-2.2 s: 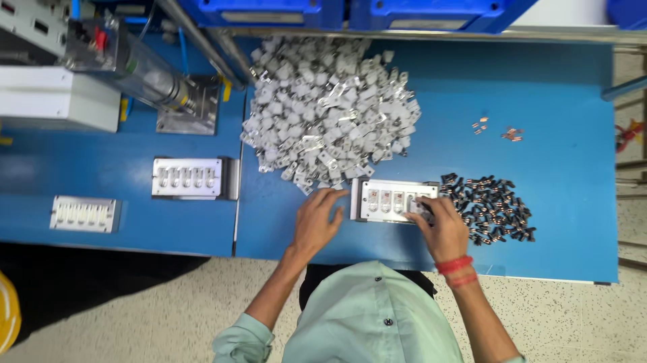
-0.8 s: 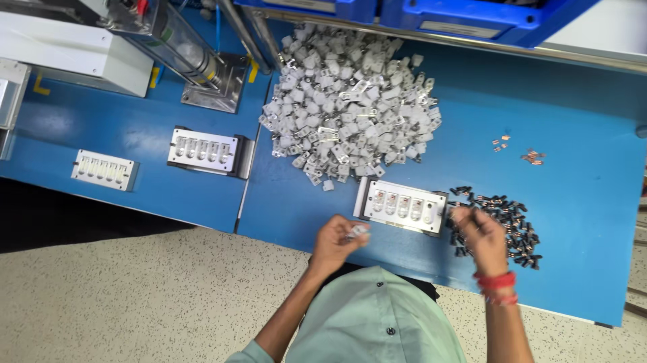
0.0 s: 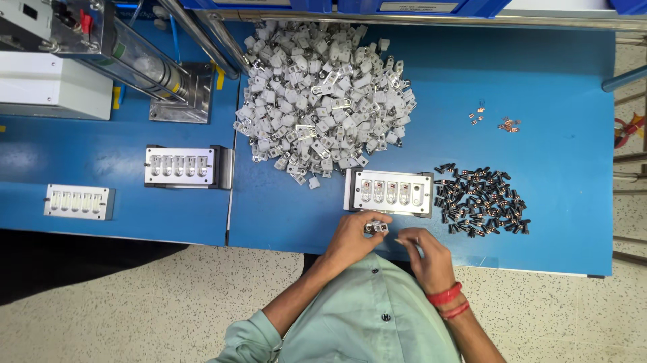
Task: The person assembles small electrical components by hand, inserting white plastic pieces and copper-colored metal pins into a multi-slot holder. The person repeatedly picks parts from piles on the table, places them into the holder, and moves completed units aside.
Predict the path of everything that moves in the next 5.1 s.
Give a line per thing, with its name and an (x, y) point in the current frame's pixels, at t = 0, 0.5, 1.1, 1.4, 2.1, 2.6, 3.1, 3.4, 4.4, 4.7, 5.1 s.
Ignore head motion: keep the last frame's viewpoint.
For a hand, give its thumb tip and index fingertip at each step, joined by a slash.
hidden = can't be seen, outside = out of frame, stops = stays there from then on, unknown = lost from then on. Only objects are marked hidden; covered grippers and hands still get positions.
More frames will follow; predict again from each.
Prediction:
black tweezers: (417, 248) (402, 238) (420, 230) (436, 222) (476, 203) (507, 189) (419, 245) (421, 234) (392, 259) (414, 254) (436, 266)
white plastic piece with metal tab: (376, 228) (374, 225) (404, 217) (425, 191) (406, 194) stops
white plastic piece with metal tab: (313, 183) (313, 183) (313, 183) (318, 181) (335, 187) (337, 190) (315, 193) (330, 196) (359, 244) (389, 248) (396, 240)
left hand: (385, 233)/(389, 221) (381, 231)/(385, 218) (359, 235)/(367, 206) (318, 193)/(316, 175) (329, 198)/(323, 183) (331, 206)/(320, 190) (310, 202)/(300, 195) (321, 206)/(319, 199) (365, 255)/(375, 237) (387, 256)/(395, 240) (402, 242)/(404, 229)
right hand: (404, 241)/(406, 235) (405, 245)/(406, 241) (399, 225)/(408, 208) (421, 199)/(429, 182) (447, 166)/(452, 158) (478, 183)/(492, 177) (411, 240)/(418, 233) (412, 230)/(421, 230) (373, 256)/(379, 246) (388, 256)/(398, 251) (423, 268)/(431, 258)

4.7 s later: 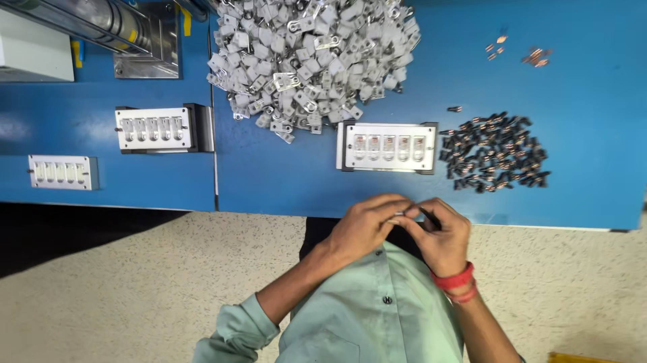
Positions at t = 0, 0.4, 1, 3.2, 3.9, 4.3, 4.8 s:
black tweezers: (429, 217) (456, 232) (459, 211) hidden (485, 141) (451, 107) (455, 78)
five-slot metal holder: (389, 147) (389, 147) (389, 147) (205, 180) (97, 86) stops
five-slot metal holder: (62, 172) (62, 172) (62, 172) (62, 172) (405, 114) (395, 117) (395, 117)
white plastic piece with metal tab: (399, 215) (402, 201) (419, 200) hidden (473, 134) (441, 108) (420, 112)
black pin with copper tip: (455, 109) (455, 109) (455, 109) (455, 109) (455, 109) (455, 109) (444, 87)
left hand: (396, 220)/(406, 201) (414, 203)/(417, 187) (433, 208)/(433, 186) (235, 201)/(229, 150) (408, 143)/(441, 82) (373, 111)/(358, 85) (312, 115)/(291, 107)
right hand: (398, 220)/(409, 213) (439, 233)/(450, 222) (443, 217)/(453, 207) unknown

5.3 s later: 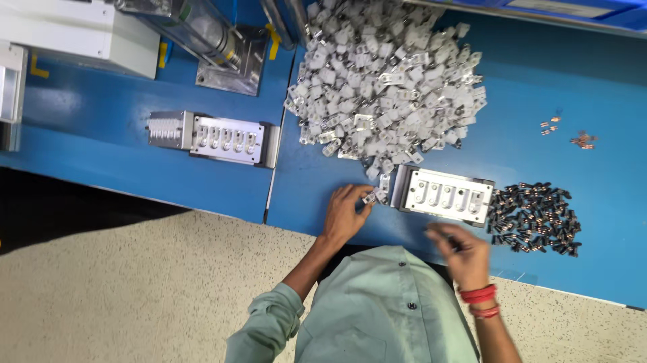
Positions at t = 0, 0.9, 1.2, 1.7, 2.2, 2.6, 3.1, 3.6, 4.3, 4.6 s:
black tweezers: (451, 241) (453, 231) (460, 260) (480, 254) (520, 260) (502, 245) (463, 250) (486, 263) (463, 256) (469, 264)
white plastic piece with metal tab: (369, 198) (418, 231) (418, 232) (430, 198) (427, 193) stops
white plastic piece with metal tab: hidden (375, 196) (375, 196) (380, 197) (386, 198) (388, 211) (431, 240) (426, 235) (430, 232) (433, 236)
left hand: (370, 205)/(371, 188) (427, 232)/(431, 218) (426, 235)/(431, 218) (429, 207)/(430, 189) (389, 203)/(380, 186) (389, 212)/(384, 199) (421, 233)/(438, 217) (430, 238)/(437, 226) (427, 237)/(436, 225) (434, 244)/(439, 231)
right hand: (436, 232)/(437, 223) (435, 236)/(437, 226) (455, 264)/(458, 255) (476, 261)/(482, 254) (508, 251)/(510, 243) (482, 242)/(493, 234) (448, 251)/(453, 239) (467, 256)/(469, 247) (463, 265)/(466, 256) (463, 270)/(468, 262)

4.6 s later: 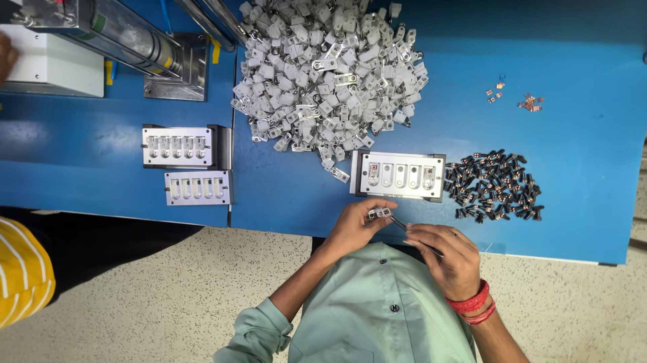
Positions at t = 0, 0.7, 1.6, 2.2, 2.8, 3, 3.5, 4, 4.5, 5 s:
black tweezers: (414, 235) (407, 233) (418, 232) (469, 226) (449, 212) (447, 219) (434, 226) (423, 236) (429, 228) (465, 226)
white plastic piece with metal tab: (379, 213) (378, 212) (388, 207) (381, 174) stops
white plastic piece with metal tab: (340, 174) (340, 174) (340, 174) (338, 181) (335, 189) (342, 197) (396, 219) (388, 214) (388, 177) (389, 176)
left hand: (389, 221)/(393, 208) (386, 219)/(392, 205) (391, 214)/(394, 198) (379, 178)/(373, 159) (339, 193)/(335, 182) (348, 198)/(341, 193) (401, 228)/(407, 208) (391, 221)/(401, 205) (393, 186)/(392, 168) (320, 174)/(318, 160)
right hand: (411, 242)/(412, 233) (403, 241)/(403, 231) (416, 240)/(414, 230) (460, 225)/(458, 215) (436, 209)/(445, 201) (434, 216)/(439, 211) (413, 231)/(413, 221) (419, 241)/(419, 234) (426, 232)/(430, 226) (456, 220)/(461, 211)

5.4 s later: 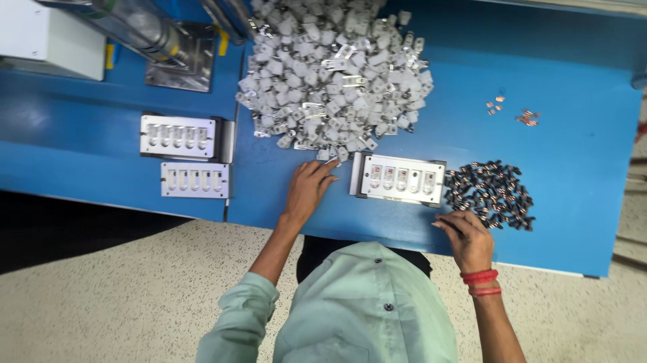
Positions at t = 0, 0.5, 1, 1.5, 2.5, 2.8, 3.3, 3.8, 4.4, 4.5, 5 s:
black tweezers: (452, 227) (410, 234) (410, 223) (410, 236) (476, 236) (460, 221) (465, 236) (452, 235) (437, 234) (439, 238) (444, 240)
five-slot metal holder: (402, 179) (402, 179) (402, 179) (402, 179) (402, 179) (402, 179) (417, 183) (273, 152) (98, 129) (104, 125) (104, 125)
five-slot metal holder: (195, 180) (195, 180) (195, 180) (195, 180) (195, 180) (195, 180) (195, 180) (195, 180) (195, 180) (195, 180) (227, 192)
white plastic piece with metal tab: (335, 163) (331, 165) (384, 217) (384, 214) (413, 181) (413, 181) (413, 181) hidden hidden hidden hidden
left hand: (335, 178)/(336, 163) (334, 173)/(328, 165) (386, 226)/(391, 207) (387, 222)/(397, 207) (353, 162)/(348, 148) (355, 186)/(356, 185) (415, 190)/(417, 191) (263, 154)/(274, 152) (97, 127)/(126, 133) (105, 137)/(129, 142) (250, 213)/(223, 167)
right hand: (436, 225)/(440, 216) (397, 236)/(393, 224) (391, 221)/(393, 212) (408, 243)/(410, 237) (466, 227)/(461, 222) (448, 218)/(457, 212) (452, 228)/(458, 229) (434, 216)/(440, 216) (430, 218)/(437, 220) stops

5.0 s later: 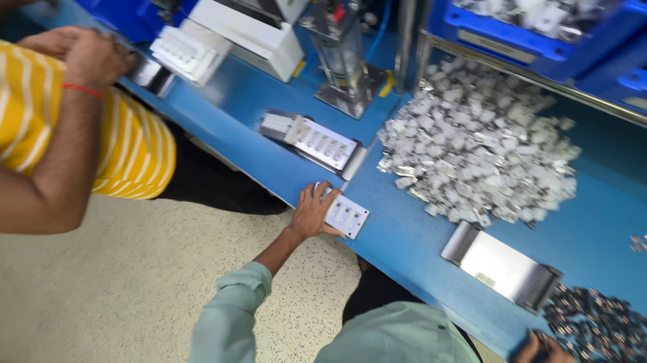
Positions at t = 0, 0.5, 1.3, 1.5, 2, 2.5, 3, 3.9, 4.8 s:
black tweezers: (542, 349) (535, 327) (538, 324) (515, 312) (510, 294) (512, 303) (506, 294) (577, 328) (534, 315)
five-slot metal holder: (338, 212) (509, 266) (525, 247) stops
white plastic piece with metal tab: hidden hidden (456, 222) (454, 237) (488, 275) (469, 265) (478, 256) (486, 234) (486, 234)
left hand: (344, 237)/(336, 188) (488, 297)/(480, 233) (448, 225)/(451, 212) (448, 243)/(455, 229) (476, 270)/(488, 268) (476, 275)/(482, 264) (472, 262)/(485, 250) (400, 191)/(387, 178) (427, 238)/(411, 226)
right hand: (530, 319)/(537, 326) (524, 311)/(532, 313) (522, 310)/(532, 310) (500, 304)/(507, 298) (480, 292)/(494, 286) (510, 308)/(514, 300) (507, 310)/(509, 303) (563, 312)/(564, 305) (512, 302)/(520, 296)

